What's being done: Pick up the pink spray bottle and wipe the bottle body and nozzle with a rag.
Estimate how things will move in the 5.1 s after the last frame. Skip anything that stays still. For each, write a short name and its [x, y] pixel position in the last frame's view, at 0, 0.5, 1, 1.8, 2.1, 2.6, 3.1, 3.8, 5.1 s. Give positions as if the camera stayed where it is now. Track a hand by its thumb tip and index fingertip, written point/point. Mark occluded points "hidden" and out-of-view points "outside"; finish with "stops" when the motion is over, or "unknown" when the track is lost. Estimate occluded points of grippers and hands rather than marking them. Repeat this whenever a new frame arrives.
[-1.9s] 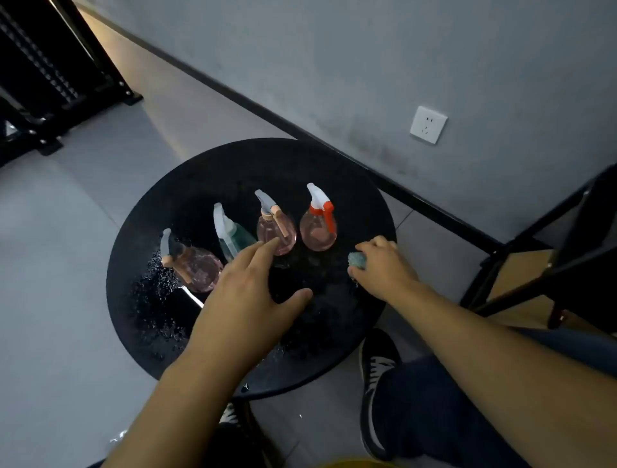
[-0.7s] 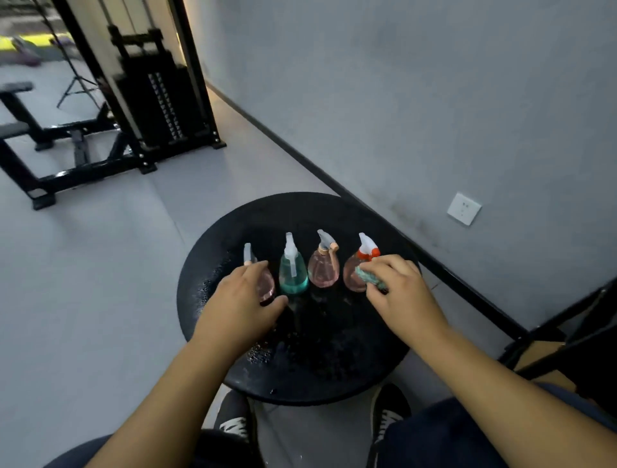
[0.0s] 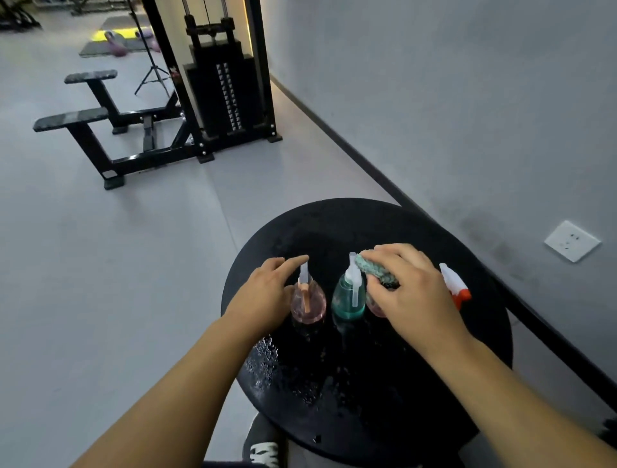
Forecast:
pink spray bottle with grey and peach nozzle: [308, 298] [310, 302] [288, 308] [287, 271] [306, 252] [328, 246] [336, 236] [342, 235] [345, 226]
green rag: [375, 269] [386, 268] [388, 266] [391, 260] [395, 249] [353, 234] [365, 226] [373, 218] [389, 216]
left hand: [290, 285]/[305, 252] [310, 286]/[310, 270] [284, 307]/[305, 283] [276, 245]/[280, 244] [274, 219]/[285, 218] [310, 214]/[322, 219] [320, 200]/[336, 205] [324, 199]/[340, 203] [316, 191]/[333, 202]
right hand: [374, 281]/[363, 259] [384, 279]/[374, 254] [385, 274]/[376, 251] [384, 268]/[381, 243] [384, 259]/[388, 239] [349, 243]/[345, 225] [363, 231]/[362, 214] [365, 227]/[365, 204] [381, 222]/[381, 201]

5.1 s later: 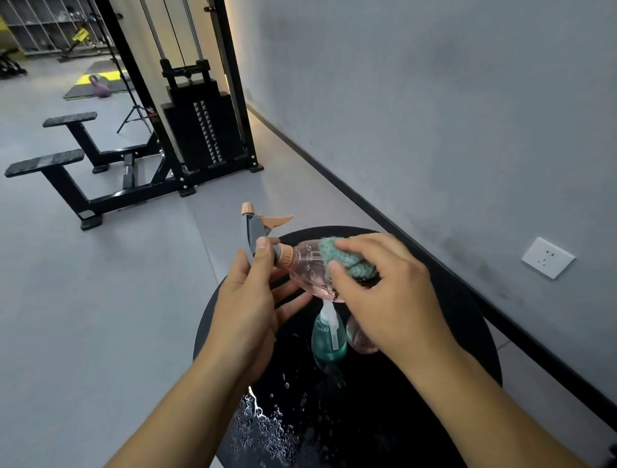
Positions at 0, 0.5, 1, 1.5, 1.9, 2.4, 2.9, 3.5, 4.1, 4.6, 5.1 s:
pink spray bottle with grey and peach nozzle: [308, 266] [312, 264] [313, 275] [309, 268] [306, 259] [306, 266] [312, 265] [297, 267] [301, 266] [308, 275] [312, 279]
green rag: [347, 259] [354, 253] [336, 258] [342, 259] [352, 262] [341, 262] [360, 253] [349, 265] [353, 264] [342, 267] [337, 271]
left hand: [268, 238]/[288, 247] [270, 238]/[292, 238] [280, 245]/[297, 247] [268, 234]/[287, 244] [259, 232]/[273, 249] [255, 235]/[279, 250] [259, 233]/[282, 240] [267, 243]/[269, 244] [269, 244]/[276, 249] [284, 258]/[295, 259] [296, 258]/[303, 262]
right hand: [338, 265]/[337, 243] [349, 254]/[343, 234] [335, 265]/[326, 242] [337, 270]/[334, 246] [344, 274]/[342, 251] [340, 274]/[334, 251] [354, 258]/[349, 238] [338, 277]/[338, 257] [344, 271]/[345, 253] [335, 274]/[331, 255] [327, 278]/[319, 258]

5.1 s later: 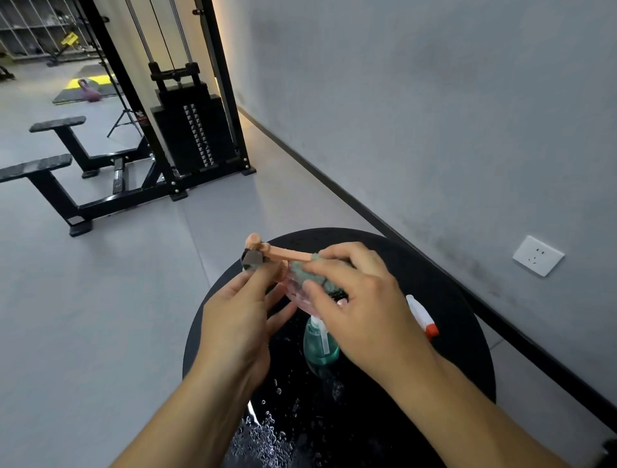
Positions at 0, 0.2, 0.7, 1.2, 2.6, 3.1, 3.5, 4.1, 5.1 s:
pink spray bottle with grey and peach nozzle: [298, 283] [295, 278] [294, 282] [294, 275] [302, 282] [310, 282] [315, 281] [306, 271] [310, 280]
green rag: [323, 275] [333, 273] [320, 273] [341, 270] [325, 268] [341, 268] [354, 266] [346, 264] [337, 265]
left hand: [281, 262]/[288, 266] [270, 259]/[277, 261] [272, 260]/[282, 262] [263, 255]/[272, 257] [273, 251]/[281, 256] [281, 256]/[292, 257] [284, 259]/[294, 259] [267, 251]/[274, 253] [278, 252]/[288, 257]
right hand: [312, 282]/[304, 261] [324, 277]/[320, 257] [318, 283]/[310, 259] [335, 277]/[327, 258] [327, 278]/[315, 255] [339, 271]/[326, 253] [351, 263]/[336, 248] [344, 267]/[332, 247] [337, 272]/[324, 254]

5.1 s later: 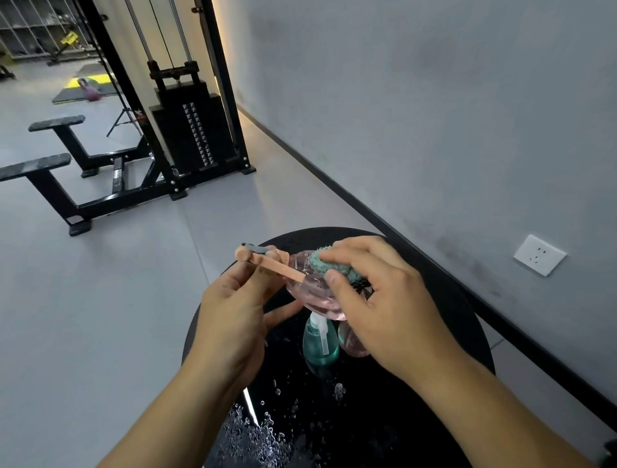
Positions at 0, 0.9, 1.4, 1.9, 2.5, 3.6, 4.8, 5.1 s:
pink spray bottle with grey and peach nozzle: [308, 280] [316, 264] [311, 258] [311, 251] [308, 268] [320, 269] [325, 273] [326, 274]
green rag: [335, 265] [361, 253] [364, 250] [372, 249] [343, 271] [368, 260] [362, 258] [370, 260]
left hand: [276, 252]/[286, 257] [282, 276]/[286, 252] [273, 240]/[288, 247] [257, 240]/[283, 251] [264, 254]/[283, 266] [267, 255]/[286, 258] [280, 258]/[293, 256] [278, 259]/[290, 255]
right hand: [336, 272]/[323, 254] [357, 258]/[350, 240] [358, 256]/[354, 234] [363, 255]/[362, 233] [333, 277]/[328, 258] [357, 264]/[351, 250] [353, 256]/[342, 243] [361, 254]/[351, 242]

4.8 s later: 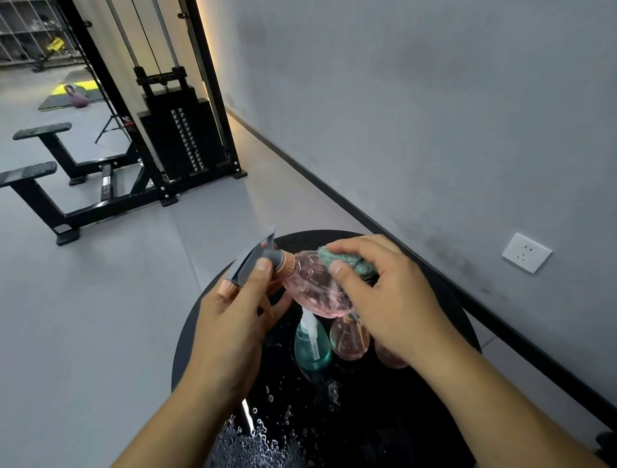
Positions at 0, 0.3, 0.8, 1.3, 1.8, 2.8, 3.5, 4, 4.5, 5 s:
pink spray bottle with grey and peach nozzle: [310, 279] [312, 280] [298, 277] [290, 271] [283, 269] [282, 277] [282, 288] [294, 286] [290, 288] [284, 286]
green rag: [347, 262] [355, 264] [322, 267] [319, 266] [326, 275] [333, 282] [312, 285] [344, 279] [323, 284] [326, 277]
left hand: [264, 266]/[278, 262] [262, 267]/[275, 261] [251, 262]/[265, 265] [238, 258]/[253, 258] [234, 248]/[251, 252] [243, 243]/[247, 251] [259, 259]/[252, 260] [263, 257]/[251, 259] [263, 259]/[252, 248] [246, 257]/[236, 250]
right hand: [337, 261]/[326, 248] [345, 258]/[335, 247] [321, 277]/[309, 259] [325, 279]/[313, 259] [321, 288]/[315, 267] [324, 290]/[322, 272] [307, 291]/[302, 269] [334, 281]/[327, 267] [317, 290]/[308, 274] [320, 285]/[311, 269]

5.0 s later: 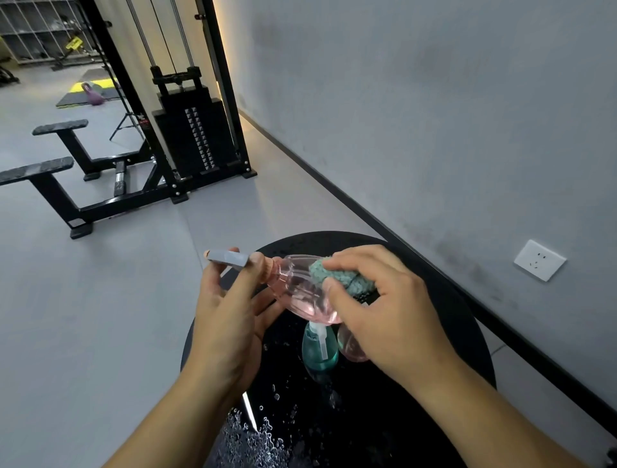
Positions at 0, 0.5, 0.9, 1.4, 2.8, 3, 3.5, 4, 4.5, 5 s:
pink spray bottle with grey and peach nozzle: [297, 285] [291, 275] [293, 273] [278, 274] [293, 274] [296, 276] [321, 307] [323, 321] [326, 324] [322, 329]
green rag: [340, 277] [352, 274] [349, 276] [332, 289] [383, 263] [385, 261] [391, 246] [355, 257] [359, 261] [359, 266]
left hand: [261, 255]/[251, 248] [244, 249]/[239, 239] [277, 254]/[266, 249] [254, 244]/[266, 249] [299, 284]/[303, 267] [298, 283]/[301, 272] [322, 313]/[326, 296] [335, 334]/[341, 294] [340, 338]/[345, 296] [335, 342]/[342, 302]
right hand: [334, 285]/[325, 268] [341, 276]/[336, 263] [336, 280]/[333, 267] [323, 292]/[319, 280] [379, 255]/[381, 244] [382, 253]/[385, 243] [389, 234]/[391, 224] [349, 256]/[346, 235] [355, 263]/[345, 244] [360, 267]/[348, 255]

